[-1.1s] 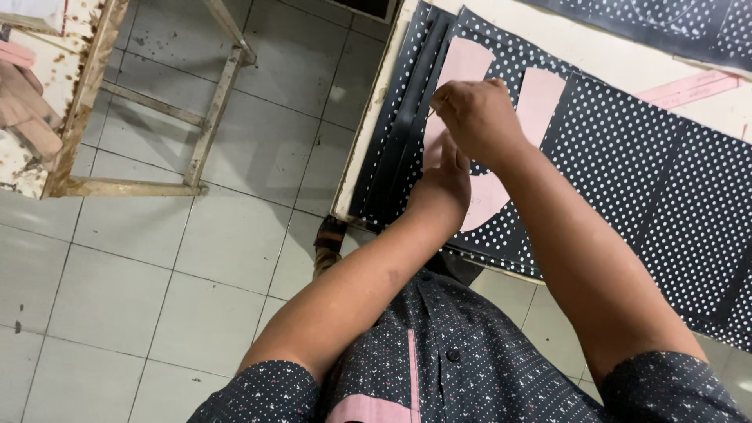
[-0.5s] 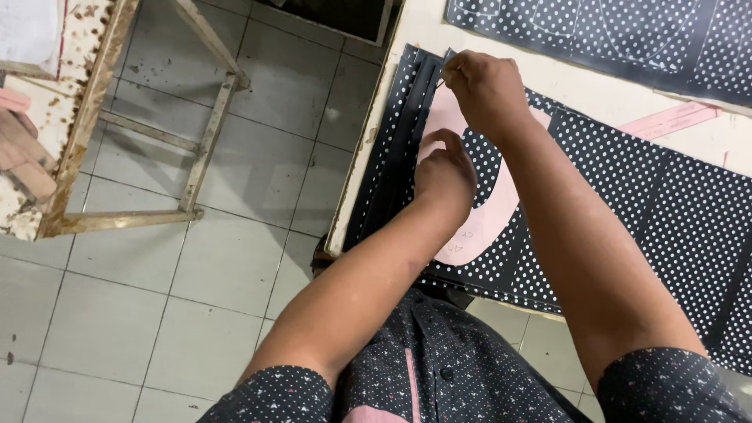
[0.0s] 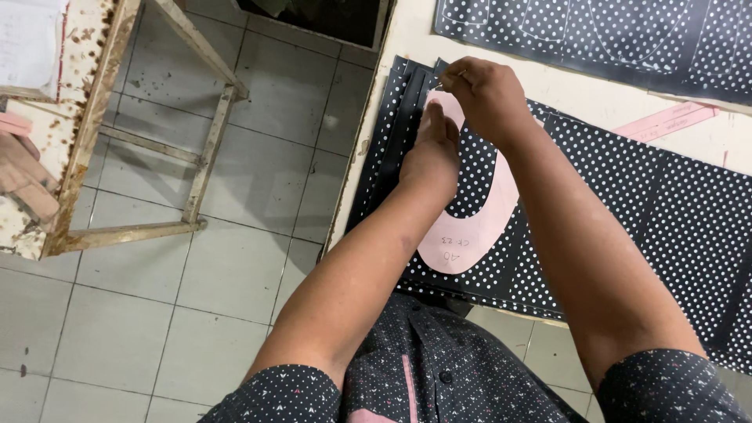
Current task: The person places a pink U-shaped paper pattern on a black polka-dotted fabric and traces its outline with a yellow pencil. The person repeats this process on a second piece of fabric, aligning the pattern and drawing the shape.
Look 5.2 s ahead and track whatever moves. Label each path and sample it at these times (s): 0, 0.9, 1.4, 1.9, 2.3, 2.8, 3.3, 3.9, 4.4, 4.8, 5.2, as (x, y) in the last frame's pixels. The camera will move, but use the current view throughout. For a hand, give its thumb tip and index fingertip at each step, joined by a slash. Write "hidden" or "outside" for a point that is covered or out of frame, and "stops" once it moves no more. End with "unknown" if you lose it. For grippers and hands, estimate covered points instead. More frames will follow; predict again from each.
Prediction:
yellow pencil: (442, 81) (447, 174) (462, 210) (495, 174) (503, 128) (508, 105) (539, 120) (512, 200) (465, 265) (429, 258) (430, 234)
left hand: (447, 143)/(436, 102) (427, 197)/(436, 125) (432, 203)/(428, 156) (437, 222)/(464, 180) (442, 206)/(481, 178) (449, 186)/(479, 147) (434, 195)/(502, 163) (457, 202)/(484, 198) (432, 220)/(450, 179) (435, 219)/(439, 158) (436, 209)/(438, 177)
right hand: (441, 73)/(442, 70) (454, 176)/(451, 171) (466, 212)/(464, 206) (498, 173)/(496, 174) (504, 122)/(503, 122) (507, 95)/(509, 94) (541, 108)/(544, 108) (515, 200)/(517, 198) (464, 270)/(466, 264) (432, 259)/(433, 255) (445, 241)/(443, 237)

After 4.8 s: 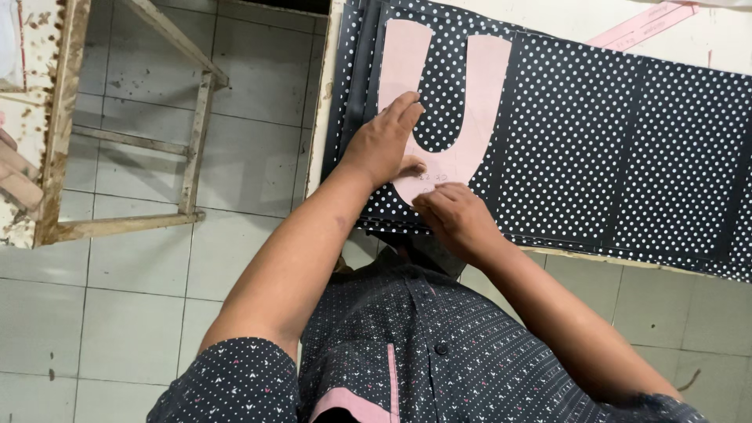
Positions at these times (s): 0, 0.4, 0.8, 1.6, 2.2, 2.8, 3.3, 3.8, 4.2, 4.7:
pink U-shaped paper pattern: (444, 167) (444, 167) (444, 167) (445, 168) (595, 211) (611, 214) (612, 211) (620, 209) (633, 215) (654, 228)
yellow pencil: (417, 208) (414, 181) (413, 169) (496, 123) (632, 167) hidden hidden hidden (642, 162) (637, 180)
left hand: (421, 171)/(417, 108) (421, 162)/(418, 127) (462, 175)/(450, 147) (406, 193)/(419, 170) (385, 163)/(366, 140) (369, 152)/(353, 132) (363, 175)/(345, 156) (364, 173)/(353, 140) (448, 160)/(430, 127) (457, 169)/(435, 134)
right hand: (419, 208)/(421, 204) (430, 187)/(427, 182) (421, 170)/(419, 165) (473, 114)/(478, 112) (622, 163)/(628, 152) (602, 190)/(619, 171) (614, 188)/(630, 170) (633, 162)/(648, 143) (630, 160)/(647, 141) (621, 174)/(605, 175)

